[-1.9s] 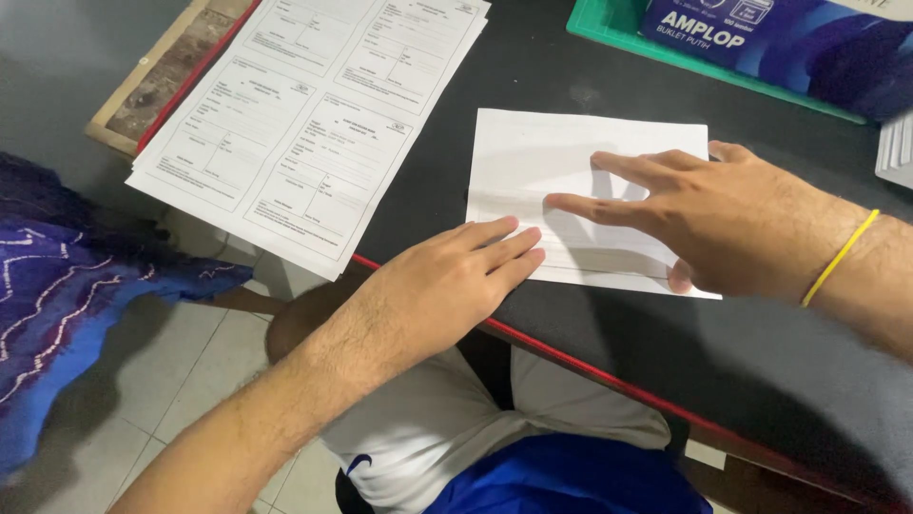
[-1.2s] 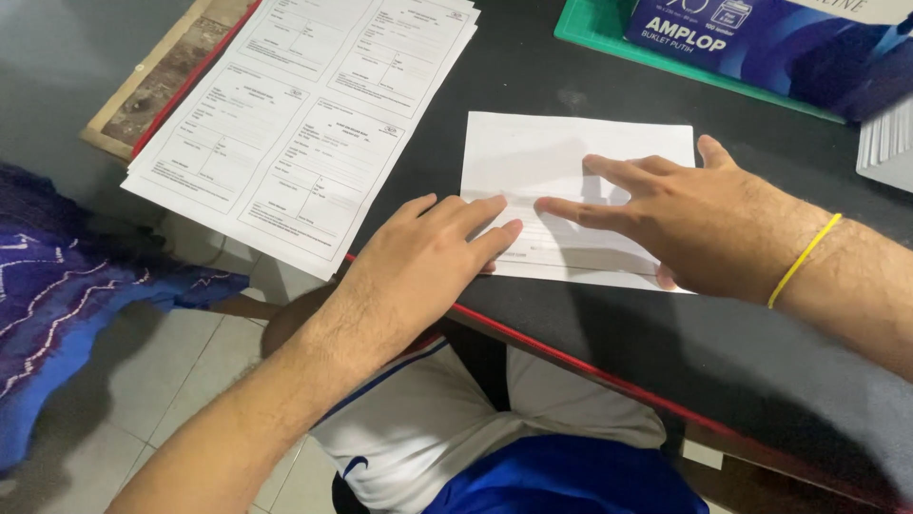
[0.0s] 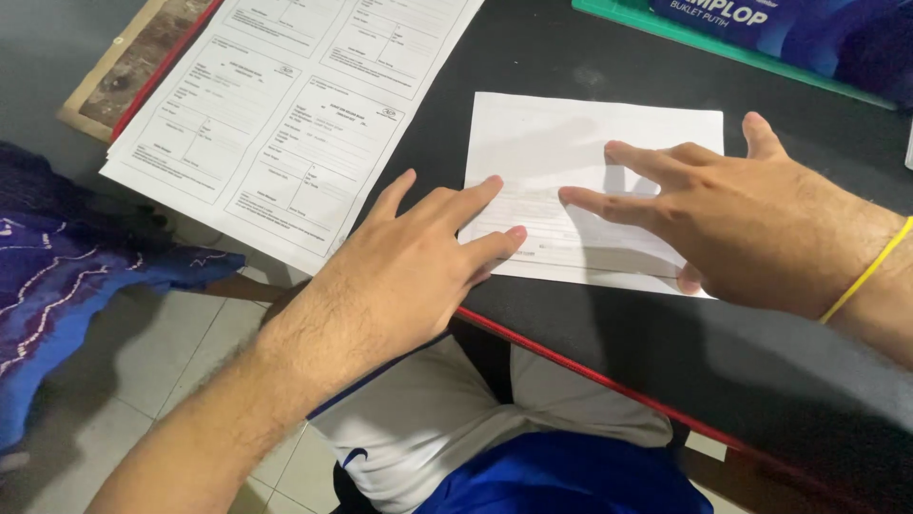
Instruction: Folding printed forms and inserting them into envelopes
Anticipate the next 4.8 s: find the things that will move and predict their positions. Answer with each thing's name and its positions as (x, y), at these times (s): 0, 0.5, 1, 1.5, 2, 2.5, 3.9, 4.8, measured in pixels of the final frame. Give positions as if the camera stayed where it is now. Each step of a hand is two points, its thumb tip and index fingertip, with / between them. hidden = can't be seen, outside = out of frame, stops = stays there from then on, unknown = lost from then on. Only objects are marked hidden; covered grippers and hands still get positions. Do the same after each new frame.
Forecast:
white printed form: (593, 193) (597, 192) (596, 187) (604, 188) (604, 183) (604, 189) (615, 195) (612, 205)
left hand: (466, 272)/(515, 235) (434, 263)/(506, 239) (488, 259)/(517, 209) (489, 261)/(515, 208) (491, 256)/(515, 195) (498, 257)/(484, 171) (500, 260)/(500, 172) (483, 260)/(457, 254)
right hand: (692, 283)/(567, 191) (695, 285)/(576, 191) (689, 287)/(575, 193) (698, 284)/(657, 197) (717, 284)/(720, 192) (715, 285)/(748, 206) (758, 283)/(745, 218) (701, 324)/(686, 251)

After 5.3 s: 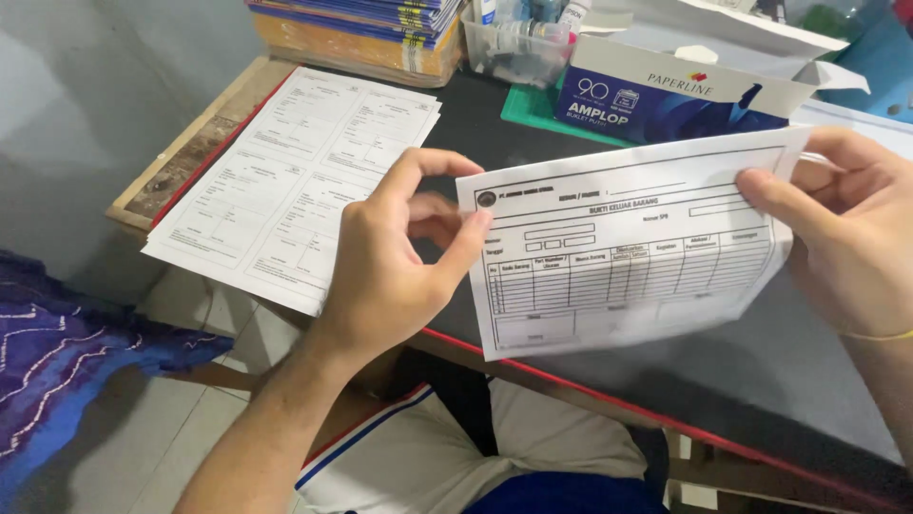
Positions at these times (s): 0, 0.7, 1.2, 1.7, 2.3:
white printed form: (631, 243) (568, 299) (548, 313) (509, 456) (499, 434)
left hand: (489, 226)/(474, 181) (461, 336)/(464, 341) (443, 394)/(411, 355) (479, 461)/(463, 387) (453, 421)/(466, 393)
right hand: (736, 180)/(744, 165) (655, 231)/(627, 215) (656, 281)/(644, 269) (541, 397)/(552, 395) (531, 392)/(530, 385)

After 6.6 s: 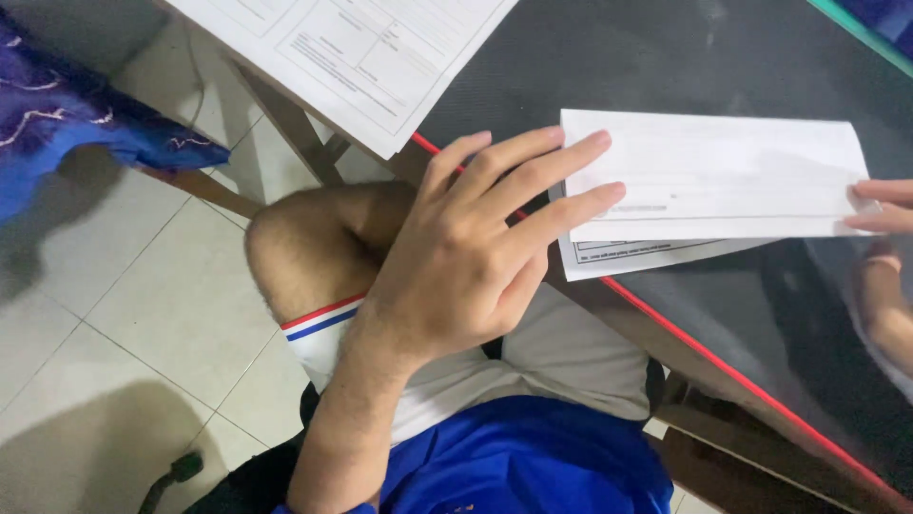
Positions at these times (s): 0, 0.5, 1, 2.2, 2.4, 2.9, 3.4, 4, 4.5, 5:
white printed form: (713, 178) (703, 159) (707, 174) (738, 172) (751, 174) (730, 208) (760, 206) (759, 149) (721, 189) (710, 165)
left hand: (539, 222)/(608, 196) (573, 184)/(620, 144) (626, 99)/(632, 83) (627, 220)/(680, 162) (728, 292)/(681, 195) (665, 178)/(689, 128) (699, 211)/(722, 168) (693, 187)/(733, 199) (591, 185)/(537, 73) (578, 148)/(541, 52)
right hand: (872, 261)/(848, 231) (763, 204)/(772, 137) (796, 145)/(832, 25) (813, 201)/(803, 172) (785, 235)/(772, 224) (829, 230)/(847, 174) (867, 213)/(892, 147) outside outside/(896, 134) (845, 216)/(902, 119)

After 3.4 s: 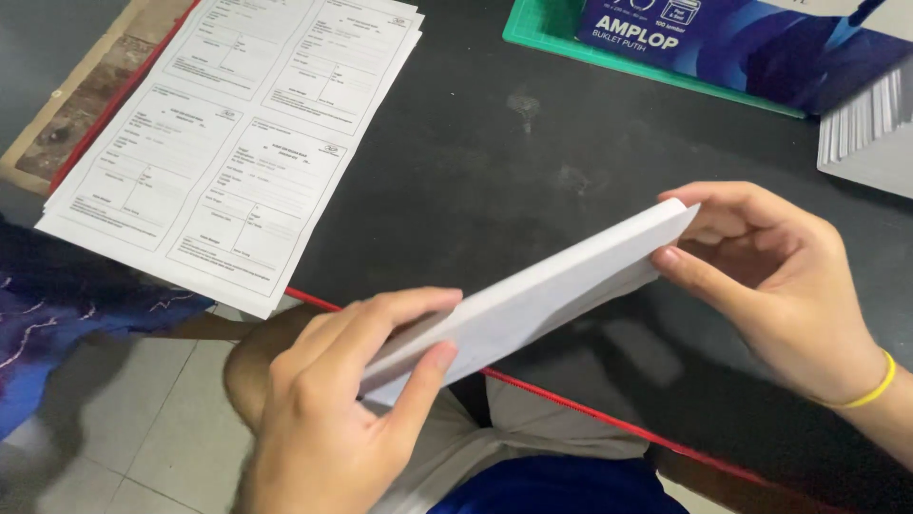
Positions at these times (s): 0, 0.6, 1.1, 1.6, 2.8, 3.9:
white printed form: (539, 300) (522, 253) (493, 300) (517, 259) (507, 284) (504, 257)
left hand: (444, 342)/(454, 303) (444, 319)/(470, 325) (396, 319)/(305, 262) (367, 300)/(311, 241) (578, 314)/(590, 288) (593, 244)/(598, 226)
right hand: (664, 264)/(664, 204) (705, 237)/(696, 185) (753, 254)/(676, 185) (679, 254)/(694, 161) (639, 272)/(629, 257) (623, 273)/(612, 233)

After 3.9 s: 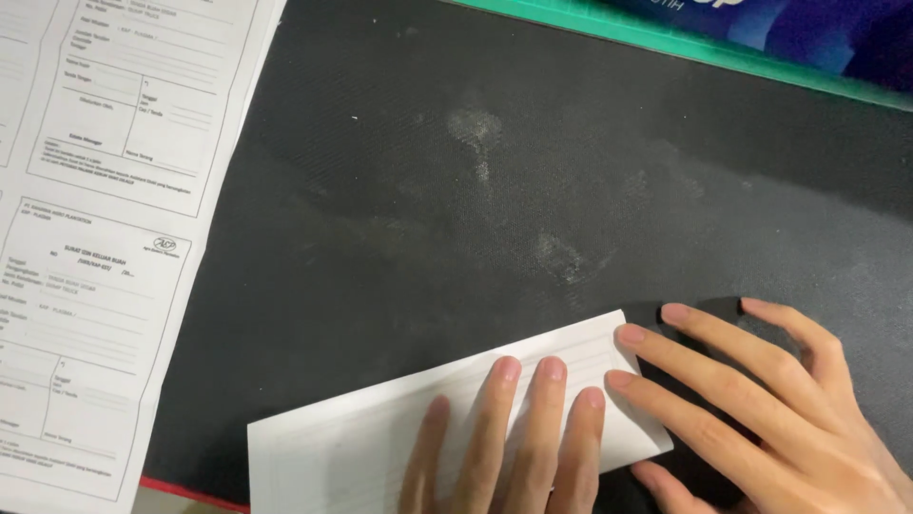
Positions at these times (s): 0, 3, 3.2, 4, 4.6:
white printed form: (449, 435) (385, 459) (384, 475) (449, 473) (430, 510)
left hand: (588, 422)/(596, 394) (378, 496)/(376, 440) outside/(362, 453) outside/(394, 464) outside/(401, 467)

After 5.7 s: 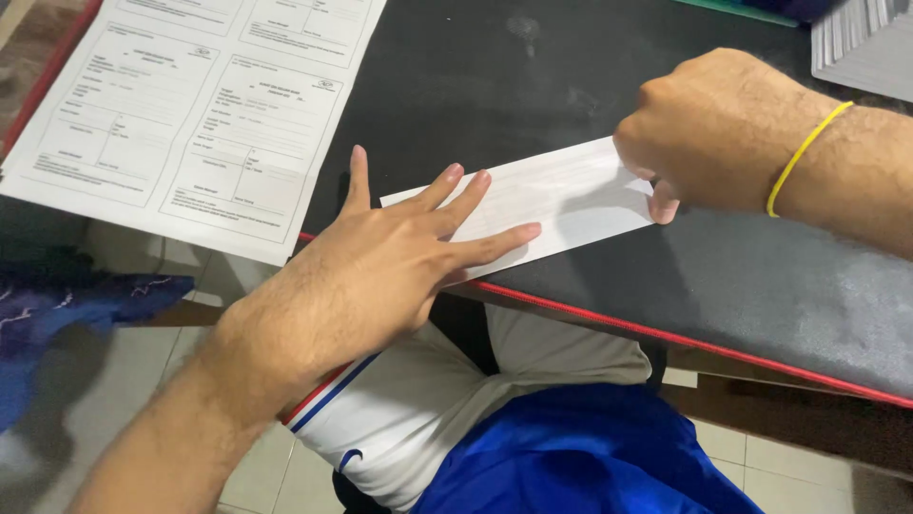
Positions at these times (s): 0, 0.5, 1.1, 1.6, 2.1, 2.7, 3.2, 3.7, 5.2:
white printed form: (524, 211) (526, 213) (534, 205) (541, 205) (547, 201) (559, 249) (577, 256) (622, 284) (855, 251)
left hand: (416, 272)/(528, 232) (497, 273)/(524, 232) (436, 277)/(438, 272) (402, 282)/(396, 292) (432, 303)/(435, 293) (449, 369)/(459, 330) (439, 351)/(453, 335) (483, 353)/(485, 354) outside
right hand: (665, 214)/(685, 173) (674, 207)/(674, 180) (684, 192)/(685, 169) (686, 196)/(692, 174) (686, 201)/(675, 171) (488, 298)/(491, 318) (598, 271)/(629, 330) (771, 292)/(748, 288) (901, 277)/(869, 255)

